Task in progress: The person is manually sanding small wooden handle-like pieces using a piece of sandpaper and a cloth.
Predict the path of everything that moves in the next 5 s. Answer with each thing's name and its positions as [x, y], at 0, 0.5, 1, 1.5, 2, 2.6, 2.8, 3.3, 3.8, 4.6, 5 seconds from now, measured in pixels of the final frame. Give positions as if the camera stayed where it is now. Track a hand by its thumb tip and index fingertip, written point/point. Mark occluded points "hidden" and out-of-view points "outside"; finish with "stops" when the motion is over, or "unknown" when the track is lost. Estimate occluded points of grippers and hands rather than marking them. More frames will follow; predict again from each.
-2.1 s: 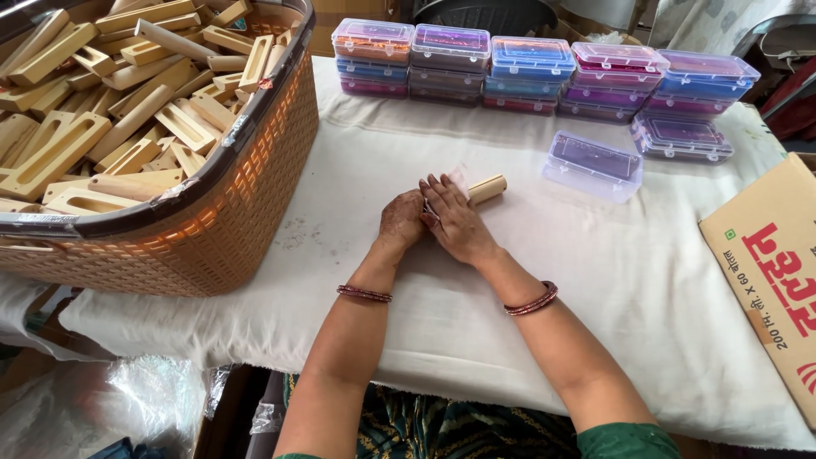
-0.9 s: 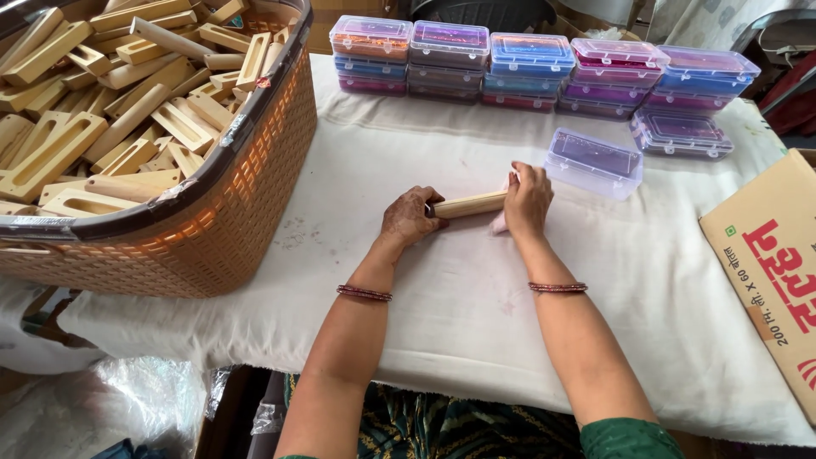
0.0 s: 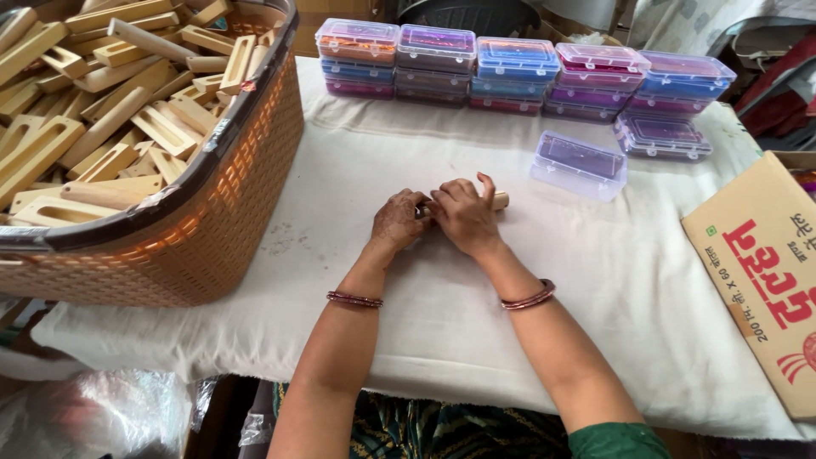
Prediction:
light wooden handle piece: [464, 205] [467, 207] [447, 201] [418, 164] [443, 206] [448, 203] [456, 206] [453, 208] [464, 207] [457, 210] [465, 211]
small pink cloth: [484, 181] [474, 172] [463, 162] [446, 228] [487, 219] [447, 182] [484, 205] [458, 197] hidden hidden hidden
left hand: [435, 218]/[429, 205] [451, 221]/[444, 201] [437, 187]/[452, 186] [415, 173]/[400, 153] [418, 219]/[423, 192] [421, 216]/[423, 198] [424, 221]/[423, 203] [426, 224]/[426, 203] [429, 223]/[422, 210] [432, 227]/[424, 206] [457, 227]/[451, 204]
right hand: [438, 199]/[438, 193] [479, 181]/[487, 191] [440, 197]/[445, 166] [433, 200]/[435, 170] [476, 208]/[468, 196] [444, 196]/[449, 180] [477, 176]/[489, 176] [458, 188]/[469, 188] [430, 204]/[431, 190] [458, 188]/[467, 194] [478, 182]/[487, 193]

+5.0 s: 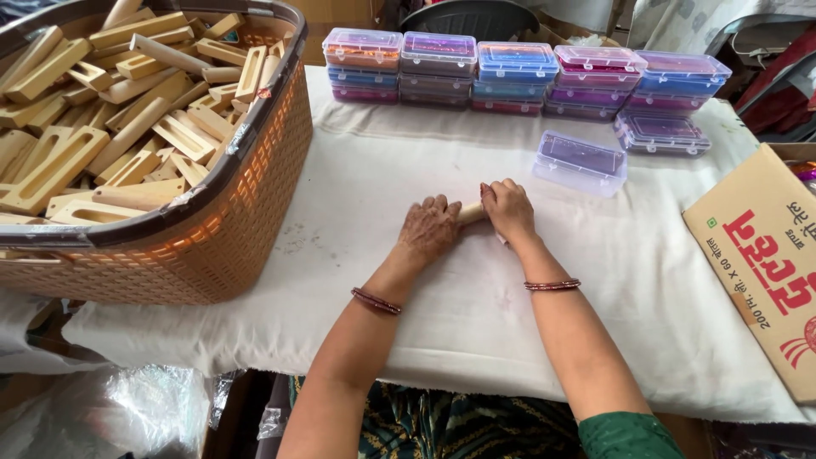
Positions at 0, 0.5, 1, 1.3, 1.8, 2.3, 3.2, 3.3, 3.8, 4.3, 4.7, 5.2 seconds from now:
light wooden handle piece: [469, 214] [460, 180] [456, 206] [441, 207] [454, 212] [462, 213] [469, 211] [461, 214] [472, 213] [466, 213] [431, 175] [453, 180]
small pink cloth: hidden hidden hidden hidden [459, 186] [489, 187] [490, 212] [490, 215] [490, 230] [451, 208] [414, 187] [458, 190]
left hand: [461, 229]/[455, 207] [428, 185]/[451, 190] [445, 205]/[454, 202] [441, 217]/[437, 201] [439, 231]/[434, 210] [440, 232]/[435, 212] [435, 228]/[434, 210] [439, 228]/[434, 210] [429, 229]/[413, 167] [461, 236]/[456, 202] [427, 184]/[437, 184] [448, 187]/[448, 173]
right hand: [482, 185]/[490, 196] [429, 216]/[432, 192] [483, 176]/[481, 169] [450, 182]/[451, 173] [452, 189]/[457, 185] [483, 179]/[487, 174] [441, 201]/[439, 196] [459, 195]/[461, 190] [428, 208]/[426, 193] [476, 188]/[480, 197] [410, 232]/[407, 196] [451, 193]/[473, 154]

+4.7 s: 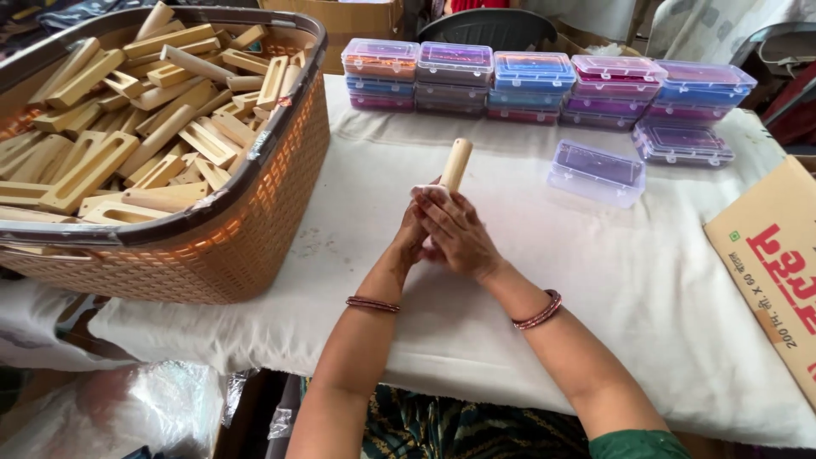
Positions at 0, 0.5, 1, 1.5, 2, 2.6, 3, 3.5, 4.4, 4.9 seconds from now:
light wooden handle piece: [447, 182] [469, 188] [460, 207] [476, 219] [465, 224] [480, 224] [476, 222] [474, 224] [463, 184] [431, 172]
small pink cloth: [430, 194] [474, 198] [502, 243] [477, 222] [449, 199] [460, 205] [494, 206] [469, 206] [418, 207] [455, 182]
left hand: [443, 192]/[453, 192] [464, 195]/[464, 181] [449, 211]/[433, 178] [445, 229]/[440, 210] [449, 234]/[438, 212] [451, 240]/[445, 218] [456, 238]/[449, 218] [453, 236]/[448, 217] [455, 205]/[465, 194] [432, 186]/[430, 169]
right hand: [425, 239]/[423, 203] [467, 201]/[490, 162] [490, 220]/[479, 206] [445, 217]/[445, 198] [467, 200]/[469, 189] [476, 200]/[468, 198] [511, 196]/[510, 193] [476, 207]/[477, 201] [438, 236]/[439, 189] [436, 215]/[450, 182]

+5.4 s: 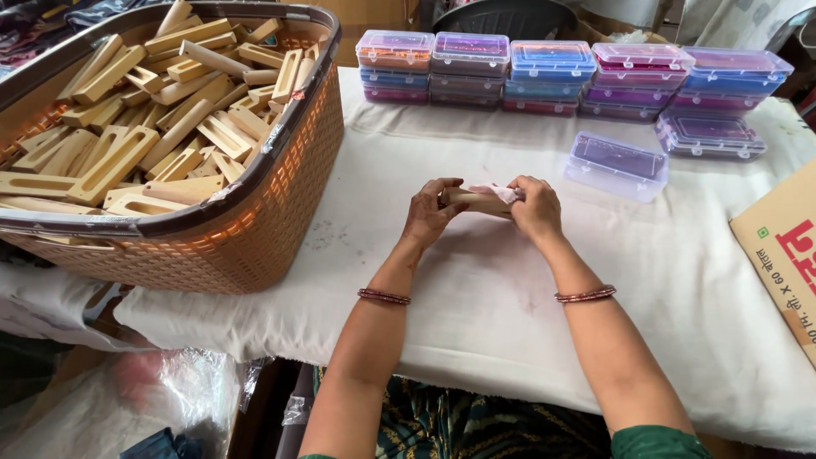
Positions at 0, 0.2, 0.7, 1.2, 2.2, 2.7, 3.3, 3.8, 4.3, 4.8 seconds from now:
light wooden handle piece: [482, 201] [480, 202] [471, 205] [493, 213] [489, 207] [487, 214] [481, 214] [443, 169] [488, 203] [479, 208]
small pink cloth: [500, 193] [494, 177] [517, 188] [527, 197] [511, 211] [510, 199] [509, 183] [451, 193] [523, 189] [528, 202]
left hand: [466, 202]/[459, 178] [467, 208]/[459, 190] [462, 215]/[464, 200] [467, 228]/[467, 207] [451, 222]/[439, 170] [473, 223]/[478, 198] [473, 192]/[491, 198] [439, 181]/[435, 163] [469, 217]/[470, 191] [460, 222]/[459, 198]
right hand: [510, 195]/[508, 190] [514, 186]/[511, 169] [471, 189]/[466, 182] [531, 188]/[527, 190] [458, 212]/[450, 198] [493, 198]/[500, 200] [470, 200]/[476, 168] [452, 211]/[464, 170] [524, 195]/[514, 187] [490, 198]/[487, 191]

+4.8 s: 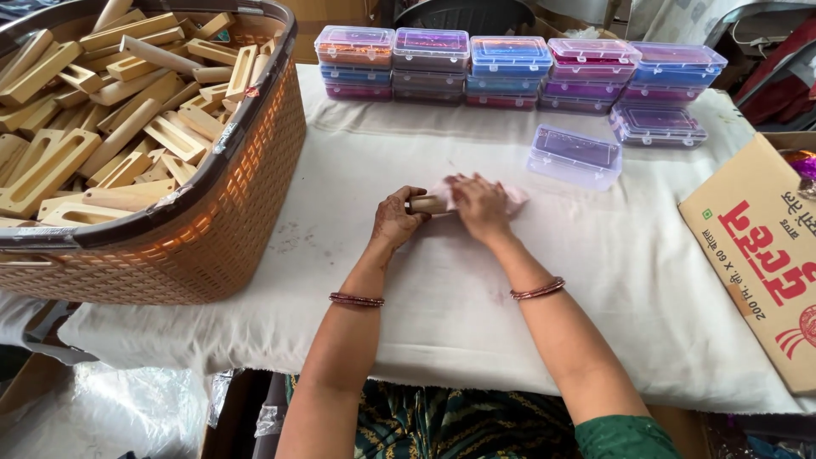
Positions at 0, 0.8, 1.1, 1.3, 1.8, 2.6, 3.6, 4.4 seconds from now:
small pink cloth: [491, 195] [472, 195] [492, 198] [507, 214] [475, 203] [475, 200] [493, 203] [443, 202]
right hand: [454, 193]/[450, 186] [481, 191]/[477, 190] [436, 202]/[433, 191] [443, 200]/[445, 189] [437, 214]/[423, 203] [438, 207]/[438, 180] [461, 191]/[478, 178] [447, 202]/[454, 185]

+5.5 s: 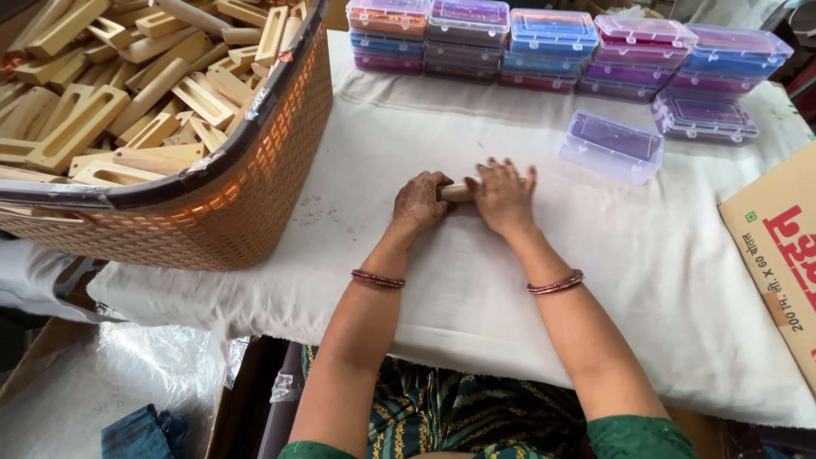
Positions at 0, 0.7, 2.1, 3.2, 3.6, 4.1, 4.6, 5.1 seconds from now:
light wooden handle piece: [467, 191] [470, 190] [473, 193] [485, 191] [471, 193] [489, 188] [471, 191] [482, 193]
small pink cloth: hidden hidden hidden hidden [487, 204] [497, 205] [508, 206] [519, 207]
left hand: [451, 204]/[448, 183] [448, 206]/[439, 159] [449, 207]/[437, 145] [451, 208]/[434, 144] [453, 208]/[435, 145] [444, 204]/[437, 147] [452, 209]/[438, 150] [456, 213]/[444, 150]
right hand: [470, 180]/[479, 164] [473, 180]/[481, 175] [477, 177]/[482, 177] [464, 182]/[470, 173] [488, 186]/[482, 189] [452, 190]/[450, 169] [476, 181]/[488, 163] [518, 183]/[509, 182]

